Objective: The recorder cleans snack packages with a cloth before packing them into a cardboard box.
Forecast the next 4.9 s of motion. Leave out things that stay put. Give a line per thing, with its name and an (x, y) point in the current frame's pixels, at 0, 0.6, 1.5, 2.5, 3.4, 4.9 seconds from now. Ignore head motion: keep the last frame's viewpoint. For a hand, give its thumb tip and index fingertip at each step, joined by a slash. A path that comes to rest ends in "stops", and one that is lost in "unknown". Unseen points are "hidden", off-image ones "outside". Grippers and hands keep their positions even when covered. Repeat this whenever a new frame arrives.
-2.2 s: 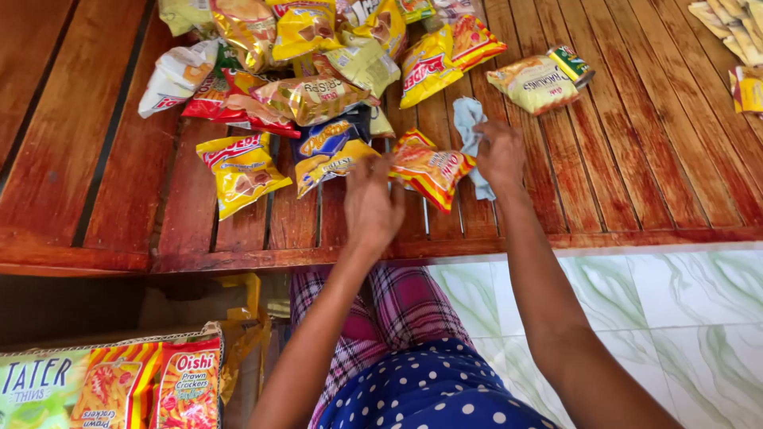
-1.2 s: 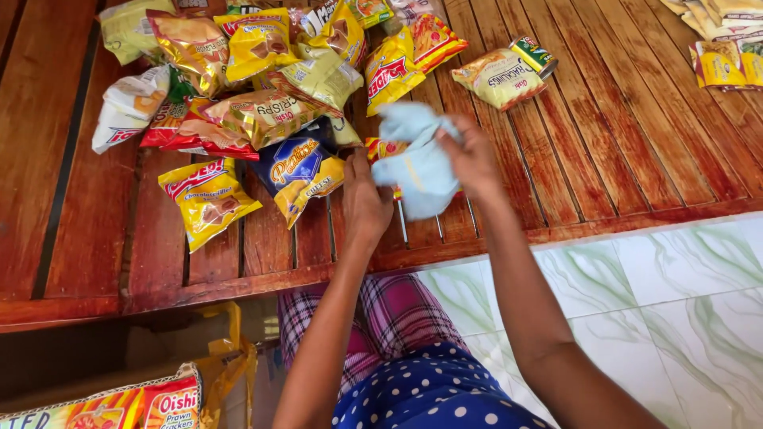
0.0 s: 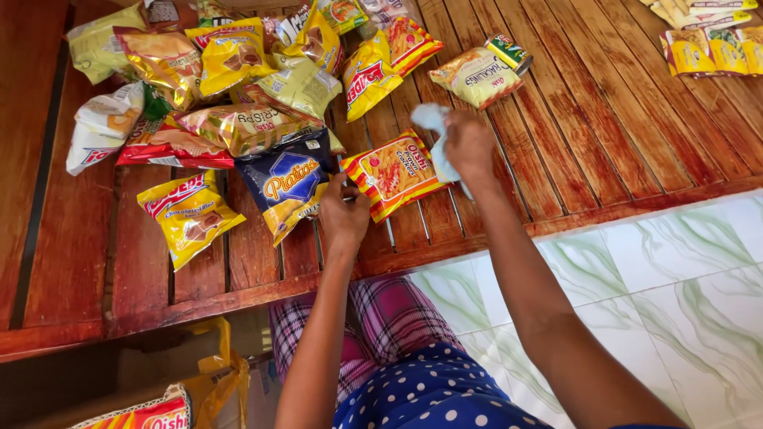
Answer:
light blue cloth: (438, 141) (363, 193) (430, 192) (375, 185) (437, 116) (353, 165)
red and yellow striped Oishi Prawn Crackers bag: (393, 174) (413, 171) (389, 181) (404, 168) (414, 188) (351, 190)
left hand: (363, 195)/(344, 173) (362, 195)/(351, 177) (365, 191)/(357, 177) (395, 237)/(401, 227) (368, 169)/(376, 144) (363, 211)/(344, 182)
right hand: (451, 121)/(445, 116) (354, 191)/(352, 171) (444, 153)/(451, 168) (374, 193)/(366, 182) (461, 84)/(464, 97) (373, 138)/(370, 129)

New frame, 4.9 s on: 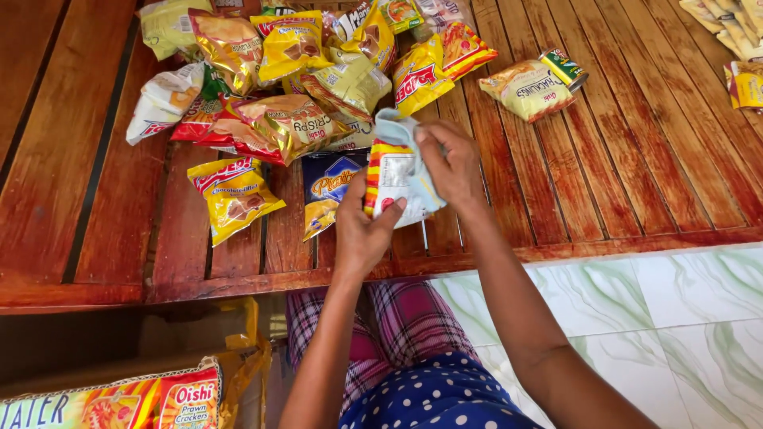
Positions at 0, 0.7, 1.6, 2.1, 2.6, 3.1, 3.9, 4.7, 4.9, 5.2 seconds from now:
light blue cloth: (411, 155) (368, 121) (268, 140) stops
red and yellow striped Oishi Prawn Crackers bag: (396, 181) (347, 177) (363, 161) (360, 187) (376, 186) (382, 191) (385, 164) (345, 139) (354, 143) (379, 163)
left hand: (405, 203)/(389, 173) (353, 205)/(316, 176) (391, 226)/(350, 170) (318, 155)/(314, 144) (334, 152)/(341, 149) (355, 149)/(327, 119) (334, 139)/(351, 138) (281, 157)/(296, 137) (288, 170)/(298, 145) (291, 153)/(263, 121)
right hand: (422, 134)/(419, 125) (403, 95)/(384, 104) (386, 131)/(382, 95) (398, 150)/(383, 125) (405, 130)/(400, 138) (388, 133)/(387, 144) (439, 113)/(420, 113) (464, 112)/(434, 105) (433, 128)/(402, 117) (431, 123)/(418, 121)

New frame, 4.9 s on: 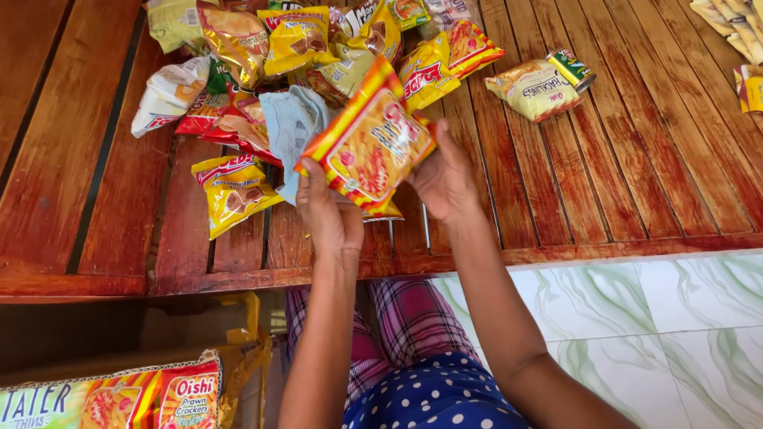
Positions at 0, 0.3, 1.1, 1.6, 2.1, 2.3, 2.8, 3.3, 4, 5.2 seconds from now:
red and yellow striped Oishi Prawn Crackers bag: (367, 139) (391, 159) (389, 175) (377, 162) (388, 146) (387, 166) (381, 180) (356, 182) (234, 184) outside
left hand: (302, 163)/(312, 139) (306, 146)/(279, 114) (361, 128)/(367, 139) (327, 134)/(338, 138) (313, 152)/(306, 135) (325, 126)/(318, 101) (315, 142)/(336, 154) (275, 149)/(291, 169) (92, 192)/(128, 180) outside
right hand: (446, 126)/(416, 115) (445, 121)/(432, 119) (429, 128)/(421, 132) (435, 112)/(419, 105) (449, 130)/(428, 122) (442, 131)/(423, 126) (433, 129)/(416, 135) (407, 131)/(391, 136) (276, 114)/(260, 129) outside

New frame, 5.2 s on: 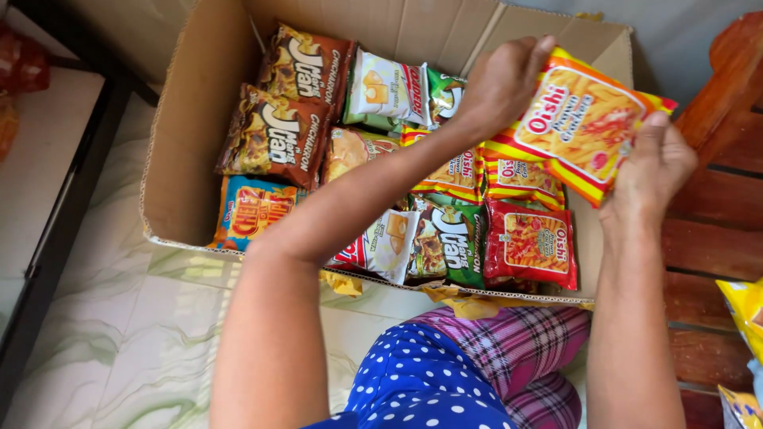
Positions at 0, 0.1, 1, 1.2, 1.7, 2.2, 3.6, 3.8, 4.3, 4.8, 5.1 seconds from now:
light blue cloth: (757, 381) (757, 381) (757, 381) (757, 381) (757, 381) (757, 381) (757, 381) (757, 381) outside outside outside
red and yellow striped Oishi Prawn Crackers bag: (578, 122) (538, 117) (301, 169) (273, 185) (265, 201) (267, 207) hidden hidden hidden hidden hidden
dark blue and yellow Piattos cheese bag: (739, 409) (739, 409) (739, 409) (739, 409) (739, 409) (739, 409) (739, 409) (739, 409) (739, 409) outside outside
left hand: (551, 37)/(542, 60) (504, 36)/(498, 60) (240, 116)/(248, 136) (219, 132)/(216, 155) (226, 151)/(217, 160) (231, 165)/(229, 164) (669, 153)/(688, 123) (755, 198)/outside outside outside outside
right hand: (664, 112)/(631, 110) (617, 100)/(587, 103) (350, 139)/(345, 143) (326, 165)/(331, 148) (310, 212)/(307, 170) (316, 225)/(300, 192) (691, 149)/(704, 113) outside outside outside outside

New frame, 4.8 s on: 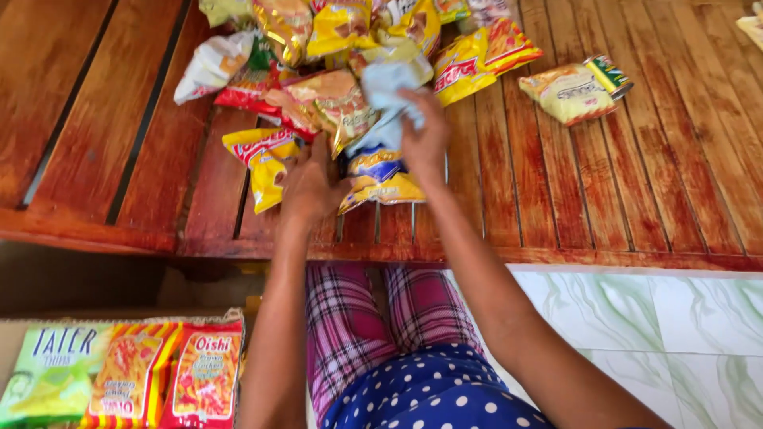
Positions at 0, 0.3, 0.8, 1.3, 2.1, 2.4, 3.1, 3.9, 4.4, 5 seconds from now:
light blue cloth: (391, 101) (449, 111) (476, 124) (393, 163) (419, 144) (440, 124) (431, 123) (391, 142) (354, 187) (352, 149)
dark blue and yellow Piattos cheese bag: (381, 173) (390, 172) (387, 182) (407, 205) (420, 196) (436, 210) (425, 212) (383, 184) (400, 173) (379, 191)
left hand: (355, 185)/(318, 132) (365, 196)/(353, 159) (382, 226)/(368, 198) (397, 227)/(388, 192) (417, 227)/(392, 184) (423, 184)/(409, 160) (427, 208)/(393, 143) (373, 181)/(355, 181) (357, 194)/(347, 186) (344, 183)/(359, 180)
right hand: (405, 117)/(403, 92) (456, 124)/(456, 96) (421, 148)/(433, 126) (411, 162)/(395, 135) (424, 150)/(424, 141) (445, 121)/(448, 105) (430, 132)/(439, 102) (421, 166)/(398, 144) (361, 197)/(346, 178) (363, 151)/(360, 138)

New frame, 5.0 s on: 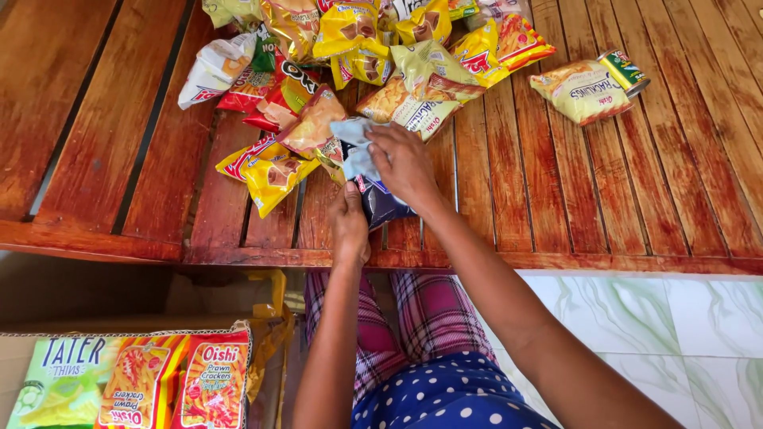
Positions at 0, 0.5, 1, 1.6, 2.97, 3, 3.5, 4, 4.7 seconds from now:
light blue cloth: (358, 149) (386, 157) (369, 171) (449, 154) (411, 168) (412, 168) (468, 129) (361, 178) (436, 149)
dark blue and yellow Piattos cheese bag: (384, 191) (375, 181) (395, 185) (385, 142) (440, 213) (440, 213) (414, 186) (424, 196) (398, 196)
left hand: (350, 184)/(365, 180) (339, 182)/(360, 180) (362, 190)/(363, 176) (361, 177)/(352, 149) (407, 204)/(386, 190) (409, 205)/(387, 190) (392, 199)/(383, 203) (373, 212)/(371, 211) (373, 213)/(376, 224)
right hand: (369, 151)/(365, 138) (399, 143)/(392, 128) (372, 176)/(373, 151) (467, 139)/(455, 131) (423, 158)/(428, 158) (425, 158)/(429, 158) (481, 97)/(483, 98) (369, 194)/(369, 178) (442, 147)/(440, 139)

